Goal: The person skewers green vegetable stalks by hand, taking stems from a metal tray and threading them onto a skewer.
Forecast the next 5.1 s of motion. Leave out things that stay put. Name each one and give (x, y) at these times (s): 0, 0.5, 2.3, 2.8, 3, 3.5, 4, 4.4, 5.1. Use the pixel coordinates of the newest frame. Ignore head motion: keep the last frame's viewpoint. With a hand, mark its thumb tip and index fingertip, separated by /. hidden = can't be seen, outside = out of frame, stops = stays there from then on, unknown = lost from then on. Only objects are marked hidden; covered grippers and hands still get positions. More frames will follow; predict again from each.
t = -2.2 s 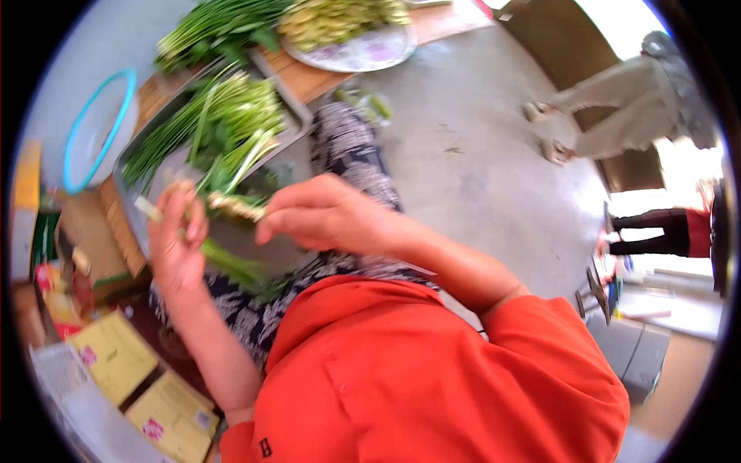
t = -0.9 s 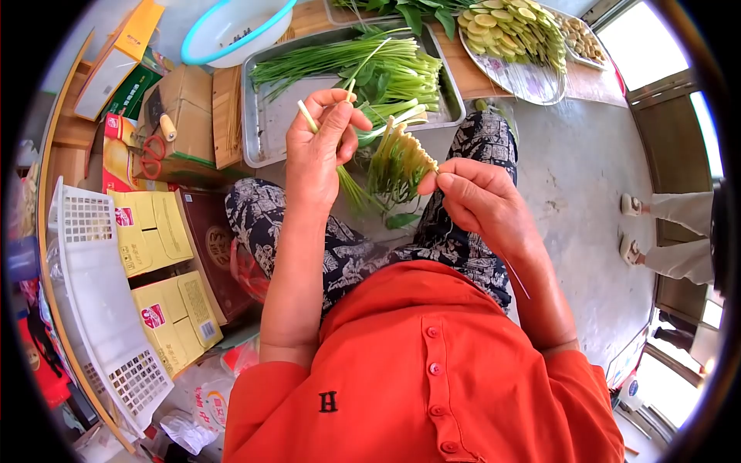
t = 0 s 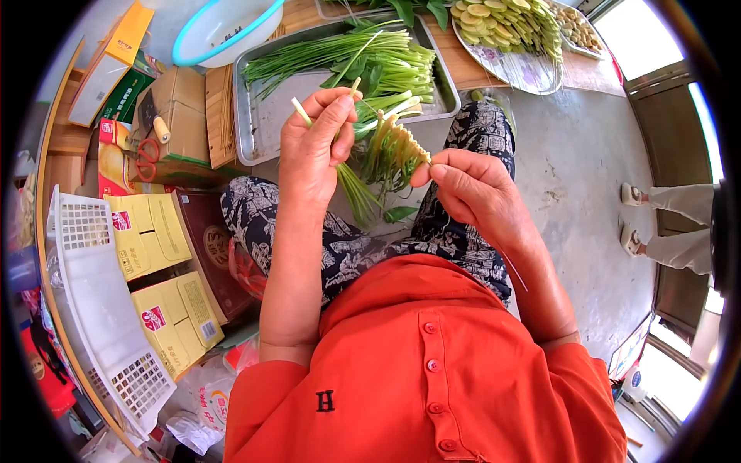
metal skewer threaded with green stalks: (399, 142) (402, 146) hidden (399, 147) (400, 149) (398, 151) (390, 147) (398, 138) (392, 163)
left hand: (344, 99)/(354, 96) (347, 105)/(354, 101) (341, 101)/(355, 95) (340, 103)/(351, 99) (341, 106)/(349, 101) (339, 112)/(347, 106) (356, 125)/(364, 118) (388, 133)/(395, 118) (404, 160)/(405, 154)

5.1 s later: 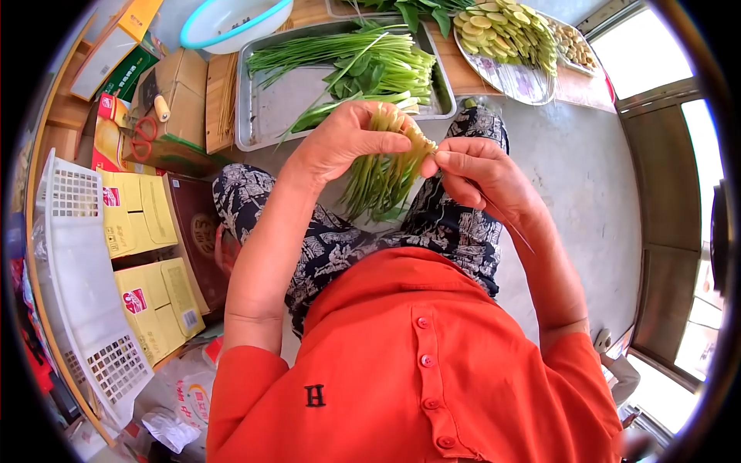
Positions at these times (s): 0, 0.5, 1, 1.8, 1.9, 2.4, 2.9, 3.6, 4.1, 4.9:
metal skewer threaded with green stalks: (397, 145) (398, 142) (383, 141) (412, 158) (428, 152) (461, 127) (464, 126) (408, 93) (408, 100) (409, 111)
single green stalk: (361, 54) (361, 54) (361, 54) (361, 54) (361, 54) (362, 41) (345, 35) (347, 100) (346, 105) (338, 105)
left hand: (408, 142)/(409, 138) (407, 143)/(415, 134) (406, 147)/(405, 137) (398, 142)/(410, 126) (373, 111)/(384, 101) (374, 35)/(371, 34) (373, 19)/(372, 20) (353, 52)/(362, 53) (346, 55)/(359, 59) (347, 58)/(358, 63)
right hand: (440, 152)/(429, 174) (445, 145)/(432, 168) (440, 150)/(427, 168) (466, 164)/(449, 179) (480, 168)/(463, 183) (498, 153)/(486, 160) (499, 150)/(488, 156) (461, 126)/(440, 138) unknown

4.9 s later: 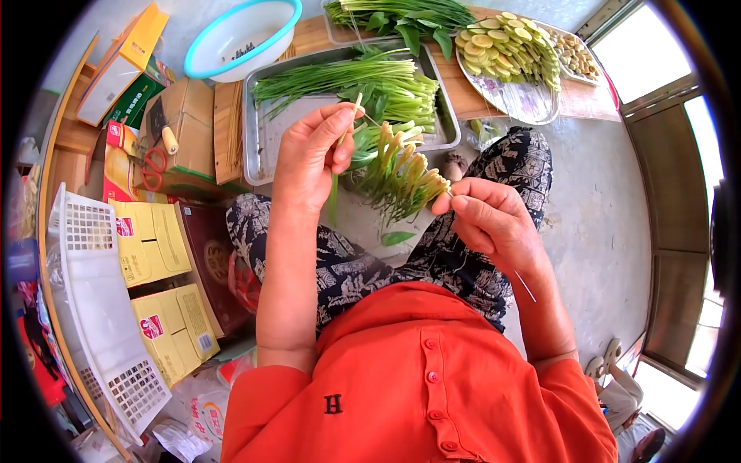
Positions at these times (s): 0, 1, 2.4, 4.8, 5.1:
metal skewer threaded with green stalks: (408, 167) (458, 157) (454, 145) hidden (403, 167)
pair of green stalks: hidden hidden (350, 82) (346, 167) (343, 167)
left hand: (345, 110)/(356, 113) (380, 95)/(383, 93) (366, 55)/(365, 52) (344, 111)/(355, 114) (344, 112)/(354, 115)
right hand: (459, 198)/(441, 211) (497, 182)/(482, 191) (495, 175)/(479, 182) unknown

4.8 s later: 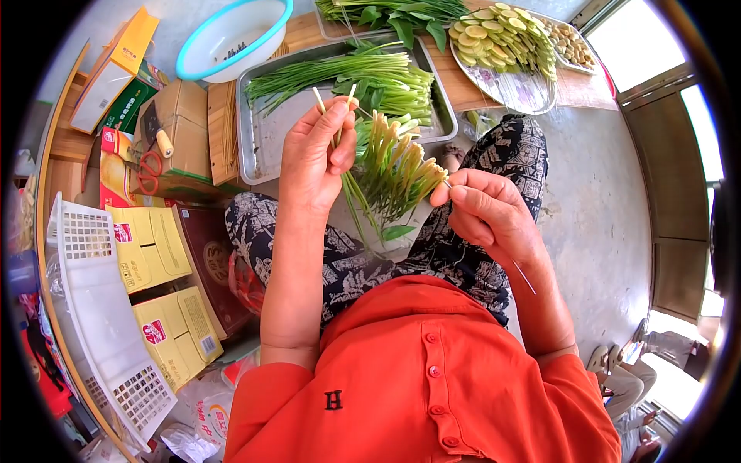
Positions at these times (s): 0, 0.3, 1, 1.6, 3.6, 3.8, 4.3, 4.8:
metal skewer threaded with green stalks: hidden (401, 161) (400, 163) hidden hidden (392, 161) (393, 155) (409, 146)
pair of green stalks: (343, 162) (339, 163) (336, 169) (331, 150) (341, 163) (337, 164) (343, 160) hidden
left hand: (339, 106)/(350, 108) (339, 107)/(350, 110) (339, 115)/(350, 116) (333, 109)/(345, 99) (339, 114)/(345, 113) (339, 115)/(345, 114) (354, 120)/(361, 113) (398, 125)/(408, 106)

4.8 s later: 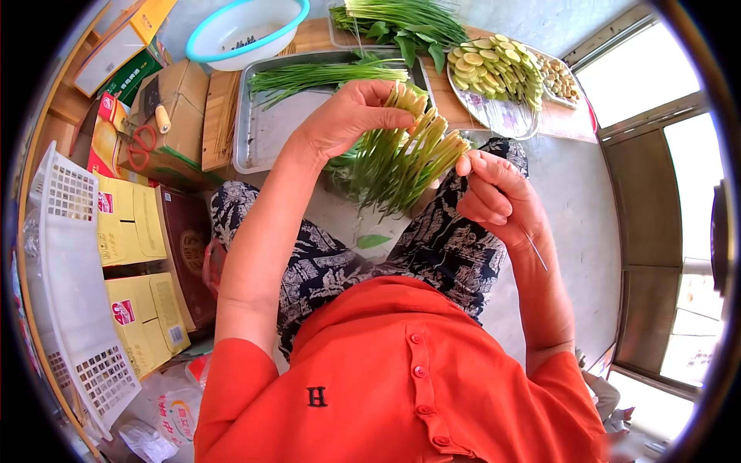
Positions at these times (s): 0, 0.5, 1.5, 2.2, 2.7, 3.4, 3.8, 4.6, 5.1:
metal skewer threaded with green stalks: (417, 141) (413, 138) (436, 164) (436, 160) (433, 160) (452, 118) (432, 128) (428, 78) outside
left hand: (410, 122)/(418, 109) (410, 125)/(418, 112) (391, 80)/(394, 69) (373, 86)/(368, 63) (366, 89)/(369, 76) (480, 114)/(488, 98) (447, 83)/(459, 84) (345, 46)/(368, 49) (297, 35)/(318, 42)
right hand: (481, 156)/(464, 172) (478, 157)/(461, 171) (478, 176)/(469, 181) (476, 173)/(465, 178) (471, 174)/(460, 179) (545, 159)/(526, 164) (536, 168)/(516, 177) (504, 70)/(484, 74) outside

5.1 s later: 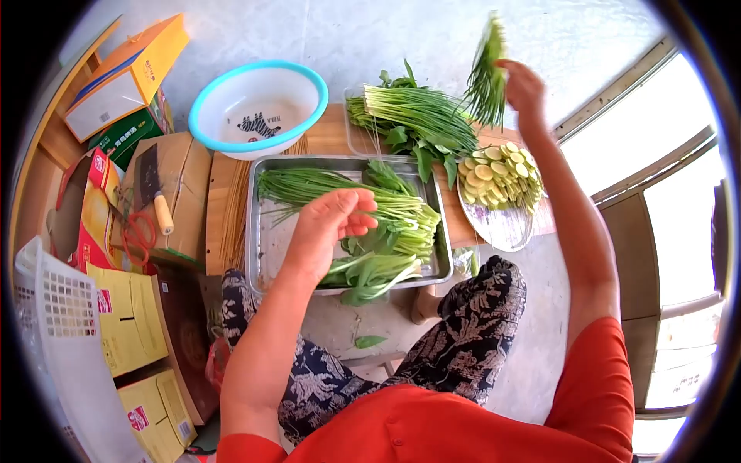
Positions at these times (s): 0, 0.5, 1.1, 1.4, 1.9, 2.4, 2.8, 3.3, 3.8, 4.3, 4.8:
metal skewer threaded with green stalks: (490, 69) (406, 104) (412, 109) stops
bare thin metal skewer: hidden hidden hidden hidden hidden (460, 252) (467, 265) (462, 322) (458, 304) (480, 297) (487, 299)
left hand: (350, 193)/(367, 198) (338, 195)/(353, 202) (332, 190)/(344, 189) (320, 211)/(326, 208) (290, 265)/(292, 259) (307, 280)/(310, 275) (343, 290)/(345, 286) (437, 295)/(438, 292) (448, 330)/(447, 335) (419, 234)/(418, 233) (398, 207)/(403, 193)
right hand: (504, 70)/(492, 67) (375, 119)/(377, 124) (470, 208)/(469, 216) (454, 253)/(452, 260) (436, 245)/(436, 249) (455, 251)/(453, 254) (461, 254)/(462, 263) (463, 320)/(459, 328) (480, 291)/(464, 289) (489, 283)/(479, 283) (494, 280)/(486, 281)

